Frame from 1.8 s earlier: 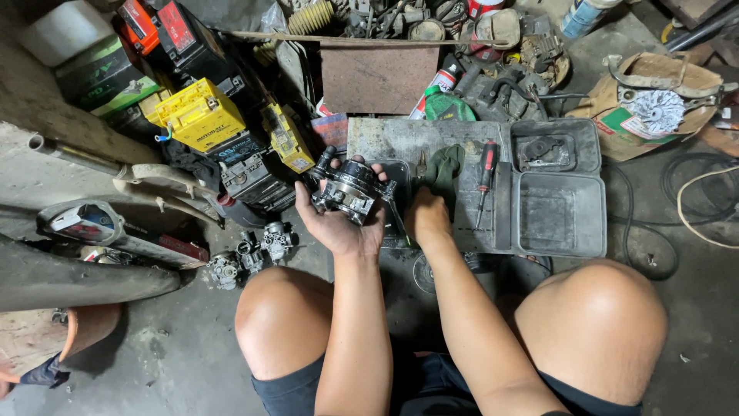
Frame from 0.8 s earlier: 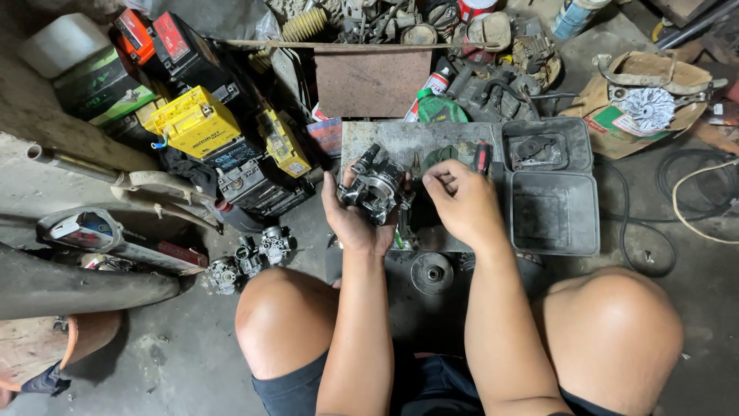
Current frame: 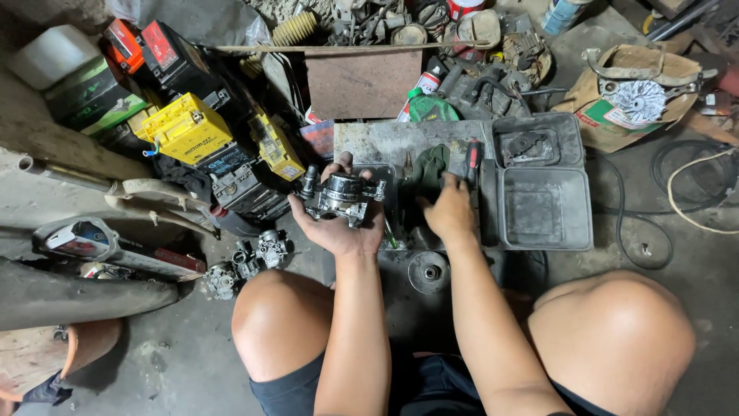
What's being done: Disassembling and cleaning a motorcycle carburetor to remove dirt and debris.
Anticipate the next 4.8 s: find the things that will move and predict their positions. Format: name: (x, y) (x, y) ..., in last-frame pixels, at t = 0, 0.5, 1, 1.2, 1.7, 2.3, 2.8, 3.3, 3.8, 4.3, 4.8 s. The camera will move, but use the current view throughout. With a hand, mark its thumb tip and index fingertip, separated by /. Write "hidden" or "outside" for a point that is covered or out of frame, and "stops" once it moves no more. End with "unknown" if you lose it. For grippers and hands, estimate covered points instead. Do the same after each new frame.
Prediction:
metal carburetor body: (343, 195) (342, 194) (344, 195) (343, 194) (344, 193) (344, 194) (346, 191) (354, 189) (361, 186) (355, 189) (355, 189)
green-handled needle-nose pliers: (409, 177) (409, 177) (409, 177) (409, 177) (409, 177) (421, 162) (422, 155) (438, 154) (438, 188) (433, 217) (458, 198)
dark green rag: (431, 172) (430, 171) (440, 196) (441, 186) (438, 196) stops
left hand: (288, 195)/(330, 171) (289, 195)/(332, 170) (290, 192)/(333, 170) (288, 192)/(332, 171) (288, 190)/(331, 170) (285, 190)/(328, 170) (291, 188)/(335, 169) (299, 186)/(343, 167) (303, 177)/(346, 161) (297, 182)/(342, 165) (297, 183)/(341, 167)
right hand: (424, 198)/(442, 177) (438, 198)/(434, 182) (455, 202)/(452, 193) (444, 209)/(452, 192) (435, 194)/(434, 200) (433, 181)/(438, 177) (436, 172)/(429, 173) (453, 167)/(448, 172) (446, 185)/(452, 215) (453, 214)/(459, 236) (471, 196)/(473, 214)

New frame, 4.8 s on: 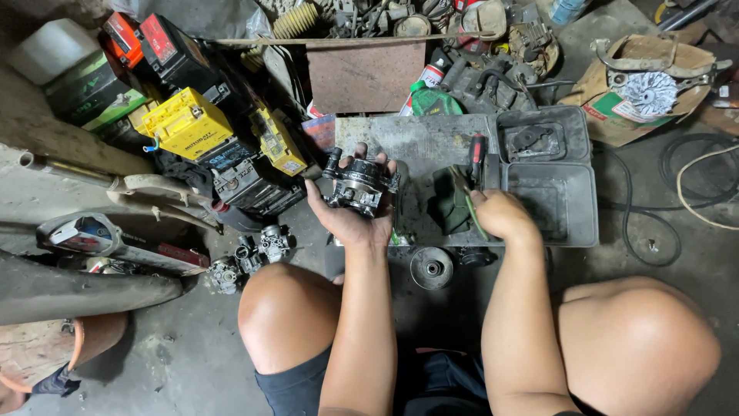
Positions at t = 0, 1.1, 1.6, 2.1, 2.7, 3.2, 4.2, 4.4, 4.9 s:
green-handled needle-nose pliers: (465, 194) (438, 180) (439, 180) (434, 206) (422, 208) (416, 210) (432, 177) (417, 177) (420, 172)
left hand: (302, 179)/(347, 163) (303, 178)/(345, 161) (300, 180)/(341, 162) (311, 172)/(344, 154) (345, 182)/(351, 150) (348, 183)/(355, 152) (332, 180)/(340, 162) stops
right hand: (477, 193)/(479, 211) (454, 182)/(463, 205) (459, 186)/(468, 212) (444, 221)/(453, 227) (434, 229)/(437, 228) (428, 229)/(429, 227) (429, 206)/(439, 195) (412, 215)/(424, 189) (411, 209)/(419, 186)

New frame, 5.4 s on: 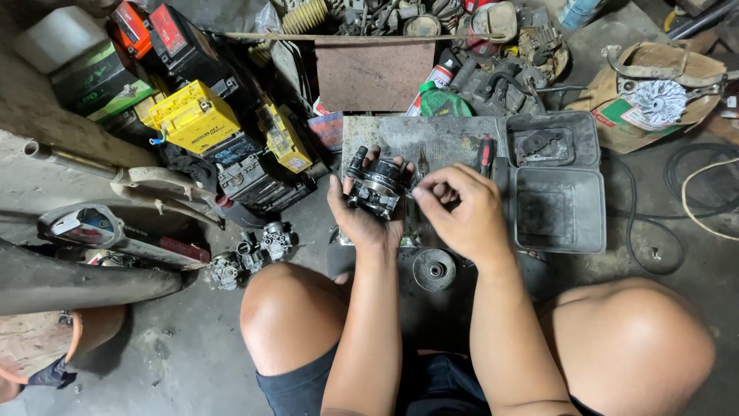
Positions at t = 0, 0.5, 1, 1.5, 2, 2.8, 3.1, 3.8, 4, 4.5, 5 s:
metal carburetor body: (379, 185) (388, 182) (385, 184) (390, 184) (398, 183) (397, 185) (394, 186) (386, 187) (387, 188) (385, 193) (384, 195)
left hand: (332, 176)/(361, 150) (343, 180)/(368, 169) (342, 176)/(364, 173) (344, 175)/(371, 155) (353, 173)/(381, 153) (353, 171)/(380, 150) (350, 172)/(376, 149) (340, 177)/(369, 151) (341, 177)/(370, 150) (335, 179)/(367, 157) (335, 183)/(366, 161)
right hand: (417, 190)/(419, 187) (393, 207)/(396, 205) (436, 180)/(435, 181) (541, 151)/(544, 154) (551, 156)/(552, 151) (529, 147)/(533, 144) (466, 181)/(483, 170) (448, 200)/(472, 180) (447, 200)/(474, 183) (463, 189)/(483, 181) (454, 180)/(453, 178)

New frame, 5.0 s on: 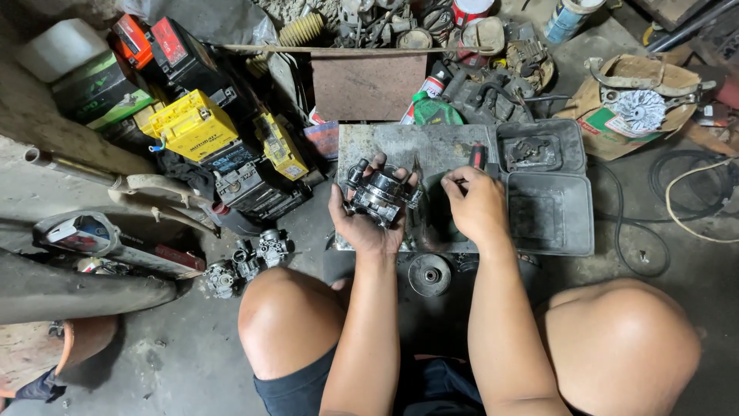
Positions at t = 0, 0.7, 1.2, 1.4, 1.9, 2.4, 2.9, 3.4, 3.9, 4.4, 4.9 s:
metal carburetor body: (380, 195) (378, 195) (379, 197) (379, 196) (380, 197) (380, 197) (380, 197) (392, 189) (424, 181) (450, 192) (450, 230)
left hand: (333, 184)/(363, 163) (329, 185)/(360, 164) (329, 187)/(360, 165) (330, 186)/(361, 165) (331, 186)/(361, 165) (331, 186)/(362, 165) (333, 189)/(363, 171) (353, 186)/(375, 159) (369, 181)/(417, 144) (402, 178)/(445, 163) (457, 219)/(456, 223)
right hand: (447, 182)/(446, 181) (434, 194)/(431, 186) (439, 198)/(429, 191) (435, 200)/(427, 192) (433, 189)/(434, 187) (420, 198)/(420, 192) (416, 211)/(416, 194) (424, 200)/(422, 172) (461, 171)/(457, 145) (471, 174)/(462, 151) (459, 201)/(451, 178)

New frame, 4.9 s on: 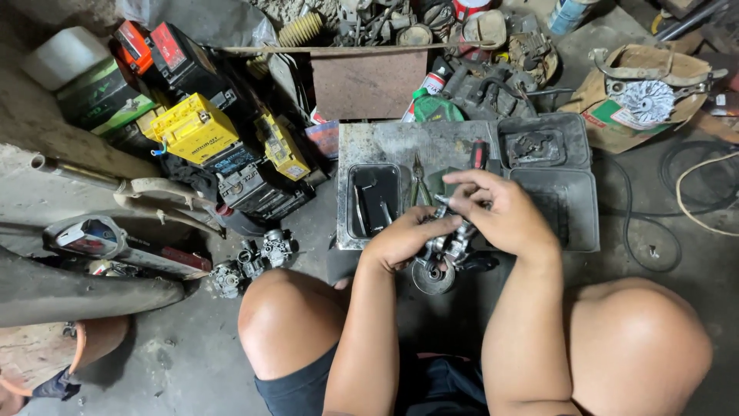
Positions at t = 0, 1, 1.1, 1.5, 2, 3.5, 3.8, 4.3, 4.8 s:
metal carburetor body: (448, 231) (386, 187) (385, 186) (390, 185) (402, 181) (418, 165) (425, 168) (424, 170) (420, 172)
left hand: (454, 220)/(454, 224) (336, 155)/(379, 165) (337, 156)/(380, 166) (342, 158)/(389, 166) (357, 155)/(398, 155) (390, 149)/(403, 153) (401, 156)/(391, 164) (399, 154)/(392, 163) (394, 155)/(391, 155)
right hand: (456, 202)/(448, 179) (472, 194)/(472, 183) (478, 184)/(478, 179) (485, 155)/(476, 165) (481, 143)/(481, 141) (444, 171)/(449, 156) (443, 168)/(445, 164) (444, 176)/(436, 168) (439, 177)/(429, 168)

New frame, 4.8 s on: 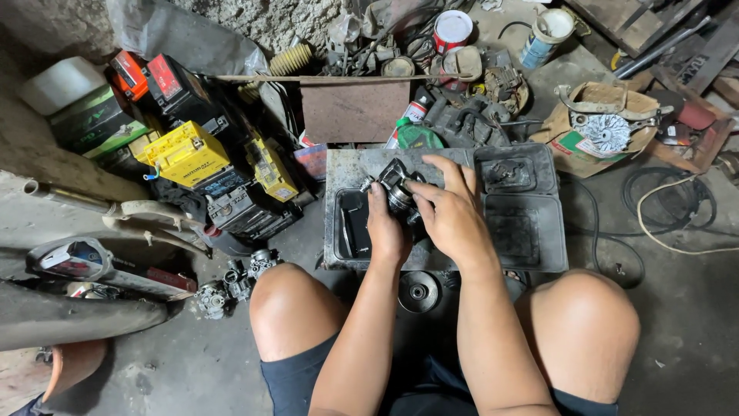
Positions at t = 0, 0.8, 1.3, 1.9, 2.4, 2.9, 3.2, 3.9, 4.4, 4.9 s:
metal carburetor body: (398, 191) (394, 195) (390, 195) (405, 204) (398, 205) (391, 209) (388, 203) (388, 195) stops
thin cleaning pick: (423, 184) (423, 189) (431, 184) (449, 172) (442, 177) (442, 180) (452, 175) (427, 194) stops
left hand: (374, 175)/(372, 176) (367, 184)/(376, 178) (353, 181)/(387, 185) (376, 185)/(400, 187) (352, 191)/(387, 182) (347, 187)/(389, 184) (349, 181)/(387, 181) (352, 183)/(385, 183) (356, 188)/(380, 176) (356, 192)/(375, 178)
right hand: (417, 195)/(408, 187) (432, 184)/(423, 181) (448, 178)/(438, 173) (462, 178)/(453, 172) (449, 182)/(443, 177) (452, 181)/(443, 177) (461, 179)/(448, 176) (418, 202)/(422, 193) (412, 201)/(419, 193) (412, 203)/(421, 194)

